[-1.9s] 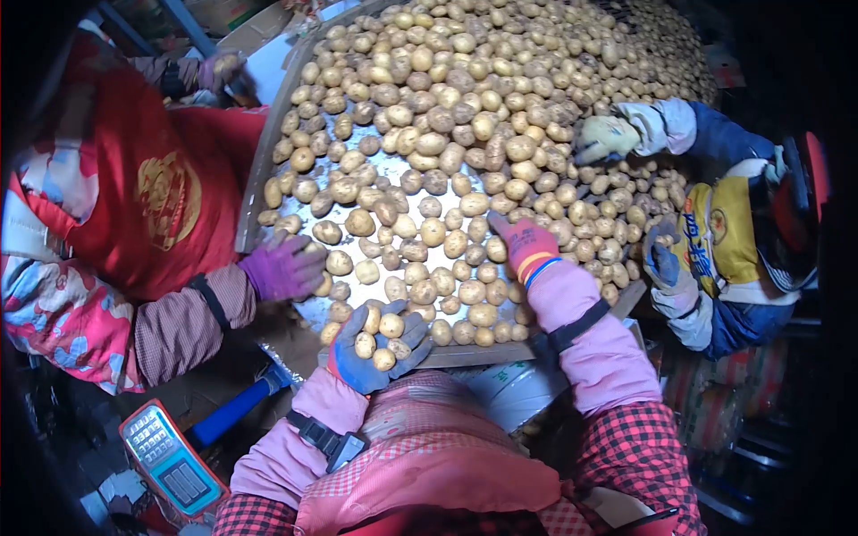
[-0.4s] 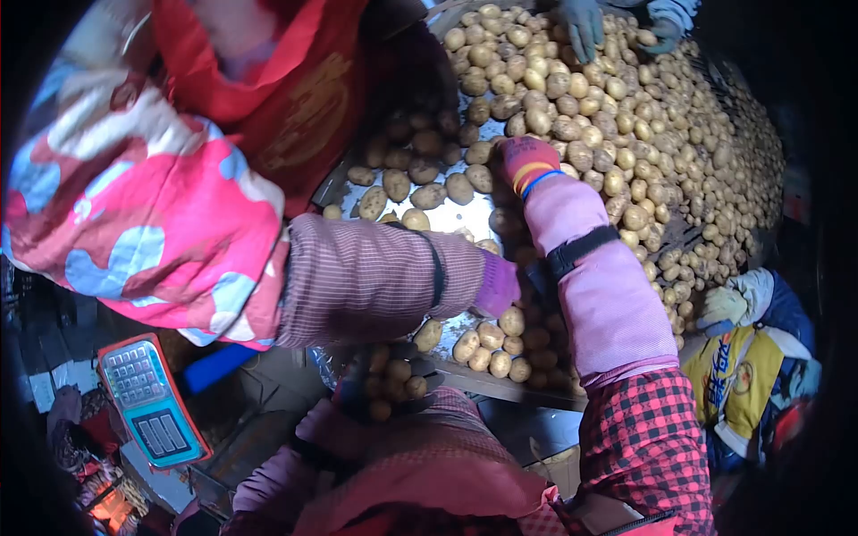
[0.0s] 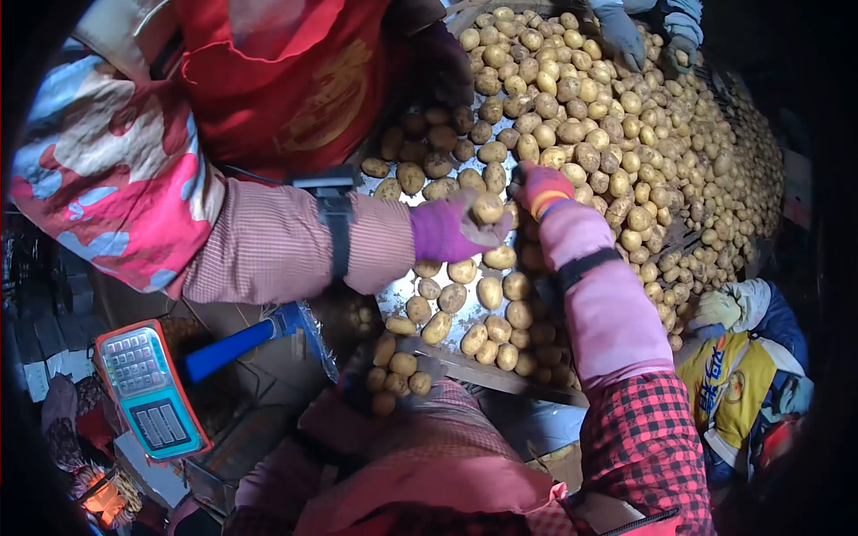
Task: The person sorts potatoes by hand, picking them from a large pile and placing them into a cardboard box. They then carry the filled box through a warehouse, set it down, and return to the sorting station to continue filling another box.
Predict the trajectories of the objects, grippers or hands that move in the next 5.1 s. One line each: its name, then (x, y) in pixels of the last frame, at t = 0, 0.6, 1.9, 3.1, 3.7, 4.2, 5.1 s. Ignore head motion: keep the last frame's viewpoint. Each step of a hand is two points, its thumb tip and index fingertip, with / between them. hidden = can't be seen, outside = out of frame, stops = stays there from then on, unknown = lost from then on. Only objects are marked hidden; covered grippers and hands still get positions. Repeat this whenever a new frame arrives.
handful of small potatoes: (397, 377) (439, 371) (428, 337) (533, 402) (537, 486) (536, 525) hidden
left hand: (472, 212)/(492, 220) (464, 371)/(485, 366) (428, 336)/(476, 341) (572, 415)/(582, 417) (574, 456)/(581, 443) (590, 508)/(599, 492) (483, 437)/(483, 427)
right hand: (519, 182)/(525, 175) (546, 342)/(532, 331) (471, 395)/(496, 355) (563, 529)/(566, 518) (549, 421)/(566, 412) outside (537, 449)/(546, 444)

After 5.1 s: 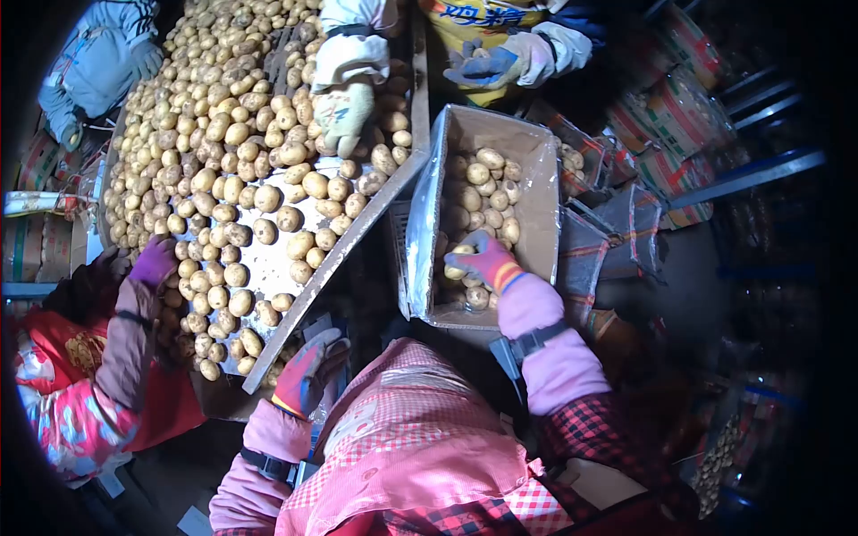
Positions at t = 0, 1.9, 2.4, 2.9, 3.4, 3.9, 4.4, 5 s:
left hand: (312, 348)/(333, 336) (328, 326)/(351, 317) (283, 357)/(304, 341) (265, 399)/(274, 378) (276, 440)/(281, 418) (259, 419)/(268, 399) (240, 401)/(255, 383) (239, 375)/(257, 360)
right hand: (456, 260)/(469, 242) (615, 343)/(610, 344) (482, 288)/(471, 275) (397, 201)/(389, 212) (342, 239)/(327, 211) (346, 256)/(335, 232) (348, 252)/(341, 229) (326, 227)/(321, 197)

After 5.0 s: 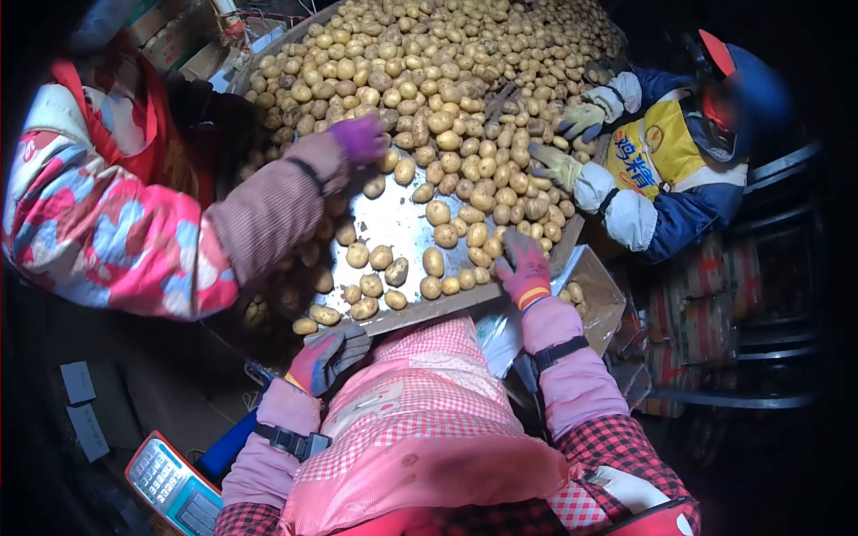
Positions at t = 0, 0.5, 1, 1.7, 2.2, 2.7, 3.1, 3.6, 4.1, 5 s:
large blemished potato: hidden hidden hidden hidden hidden hidden hidden hidden (417, 211) (504, 251)
left hand: (335, 333)/(357, 331) (340, 313)/(361, 320) (332, 314)/(355, 321) unknown
right hand: (488, 273)/(493, 247) (395, 282)/(398, 246) (441, 171)/(431, 169) (490, 230)/(500, 203) (507, 161)/(524, 139) (487, 223)/(483, 199) (468, 120)/(471, 120) (429, 139)/(425, 129) (430, 223)/(416, 193) (528, 259)/(491, 248)

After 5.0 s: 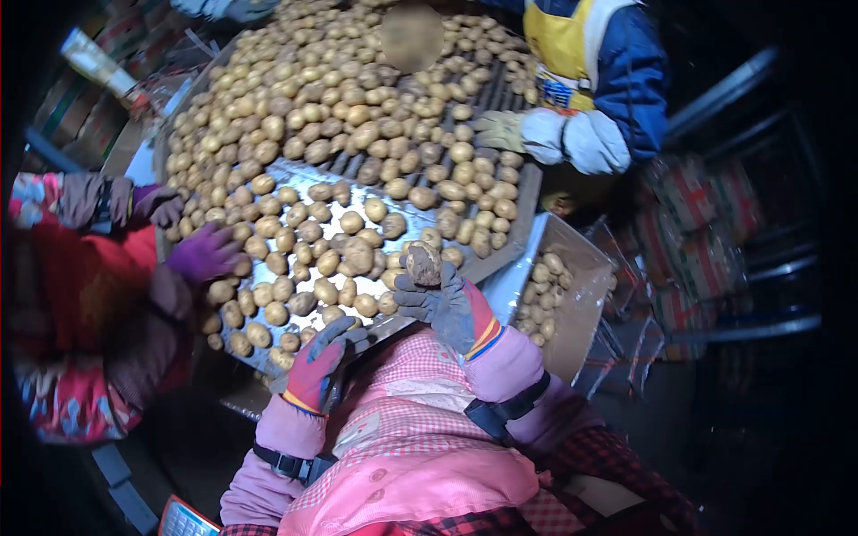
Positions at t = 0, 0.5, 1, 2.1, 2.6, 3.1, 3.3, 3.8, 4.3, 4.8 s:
large blemished potato: (422, 263) (543, 325) hidden hidden hidden hidden hidden hidden hidden hidden
large round potato: hidden hidden hidden (433, 288) (482, 307) hidden hidden hidden hidden hidden
left hand: (336, 342)/(351, 321) (387, 336)/(399, 325) (346, 342)/(364, 331) (326, 338)/(341, 320) (386, 356)/(396, 320) (385, 357)/(388, 317) (371, 337)/(365, 301) (358, 358)/(361, 327) (338, 340)/(333, 307) (333, 351)/(328, 321)
right hand: (451, 266)/(410, 261) (567, 325)/(544, 316) (600, 329)/(600, 317) (447, 256)/(416, 267) (500, 288)/(465, 285) (644, 335)/(645, 329) (584, 296)/(584, 284) (348, 279)/(366, 227) (459, 181)/(457, 161) (409, 299)/(422, 279)

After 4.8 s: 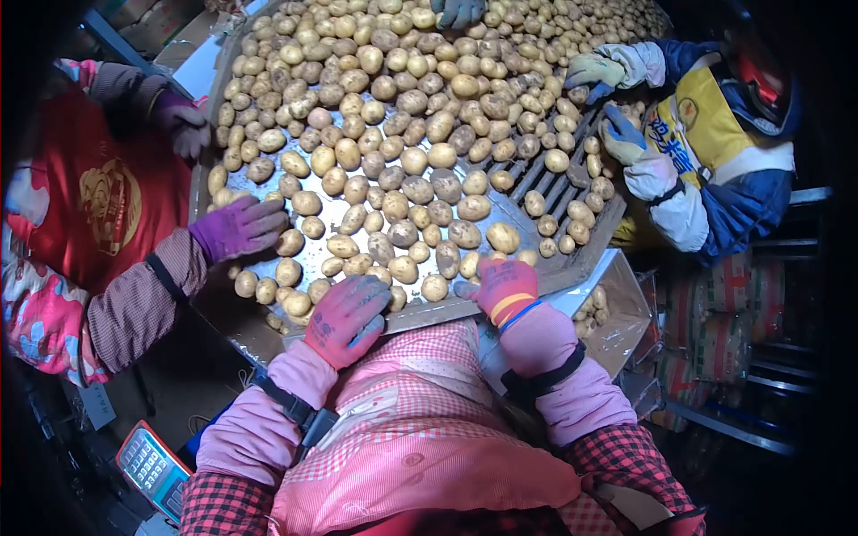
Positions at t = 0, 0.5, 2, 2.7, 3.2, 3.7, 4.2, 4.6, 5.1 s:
small potato: hidden (387, 341) (402, 313) (573, 355) hidden hidden hidden hidden hidden
left hand: (376, 329)/(384, 296) (413, 343)/(434, 317) (387, 299)/(417, 305) (400, 298)/(425, 303) (391, 309)/(422, 319) (303, 379)/(332, 373) (287, 380)/(317, 370) (313, 369)/(345, 362) (395, 304)/(403, 269)
right hand: (468, 293)/(487, 276) (433, 310)/(436, 280) (405, 329)/(401, 287) (589, 335)/(573, 344) (611, 387)/(622, 389) (503, 249)/(538, 215) (463, 233)/(470, 206) (380, 259)/(396, 220) (419, 290)/(426, 257)

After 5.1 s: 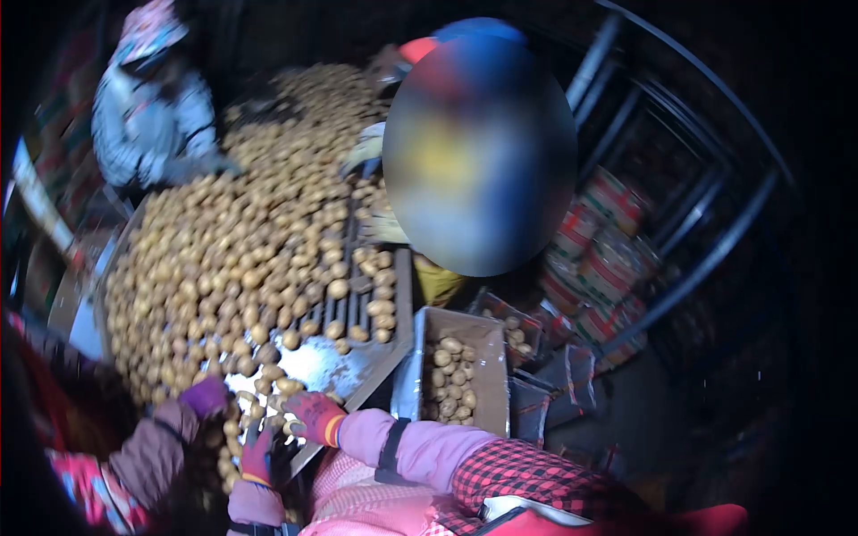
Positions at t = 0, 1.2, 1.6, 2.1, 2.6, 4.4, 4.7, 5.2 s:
handful of small potatoes: hidden hidden hidden (265, 476) (251, 486) (244, 411) (321, 404) (523, 378)
left hand: (282, 442)/(272, 418) (293, 446)/(295, 433) (280, 448)/(287, 430) (252, 468)/(267, 454) (226, 481)/(236, 461) (257, 418)/(217, 387) (330, 422)/(302, 380) (305, 450)/(289, 422)
right hand: (296, 428)/(287, 405) (332, 375)/(315, 354) (320, 379)/(313, 359) (257, 426)/(231, 423) (233, 467)/(216, 445) (240, 393)/(225, 392) (328, 384)/(320, 387) (536, 365)/(535, 370)

